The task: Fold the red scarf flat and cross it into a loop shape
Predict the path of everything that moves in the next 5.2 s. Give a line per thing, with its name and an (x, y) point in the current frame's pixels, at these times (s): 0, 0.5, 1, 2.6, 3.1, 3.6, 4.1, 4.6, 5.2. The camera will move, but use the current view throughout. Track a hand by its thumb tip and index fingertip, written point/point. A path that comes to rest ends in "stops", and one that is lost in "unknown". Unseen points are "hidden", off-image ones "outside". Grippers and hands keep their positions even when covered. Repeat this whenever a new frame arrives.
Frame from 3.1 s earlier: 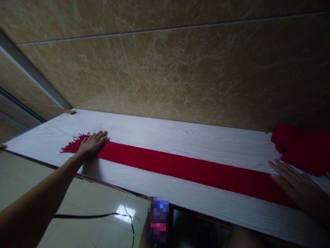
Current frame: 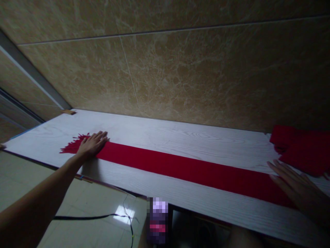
right hand: (280, 185)/(265, 175) (280, 185)/(265, 175) (281, 183)/(264, 176) (278, 177)/(264, 175) (268, 175)/(257, 164) (263, 170)/(254, 159) (276, 182)/(261, 170) (274, 180)/(258, 174) (192, 179)/(196, 163)

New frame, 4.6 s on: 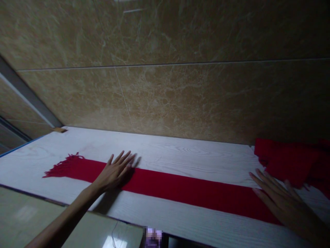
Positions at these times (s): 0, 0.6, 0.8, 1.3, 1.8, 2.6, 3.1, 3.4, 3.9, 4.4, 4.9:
left hand: (130, 166)/(135, 155) (178, 193)/(182, 177) (180, 195)/(182, 177) (185, 187)/(188, 170) (187, 190)/(189, 174) (186, 188)/(188, 175) (187, 189)/(188, 175) (187, 190)/(188, 175) (188, 192)/(190, 177) stops
right hand: (261, 195)/(248, 188) (184, 199)/(188, 179) (184, 199)/(188, 179) (190, 191)/(191, 173) (189, 190)/(192, 174) (191, 188)/(194, 174) (191, 188)/(194, 173) (191, 188)/(193, 174) (192, 189)/(193, 175) (190, 193)/(191, 177) (190, 192)/(190, 176)

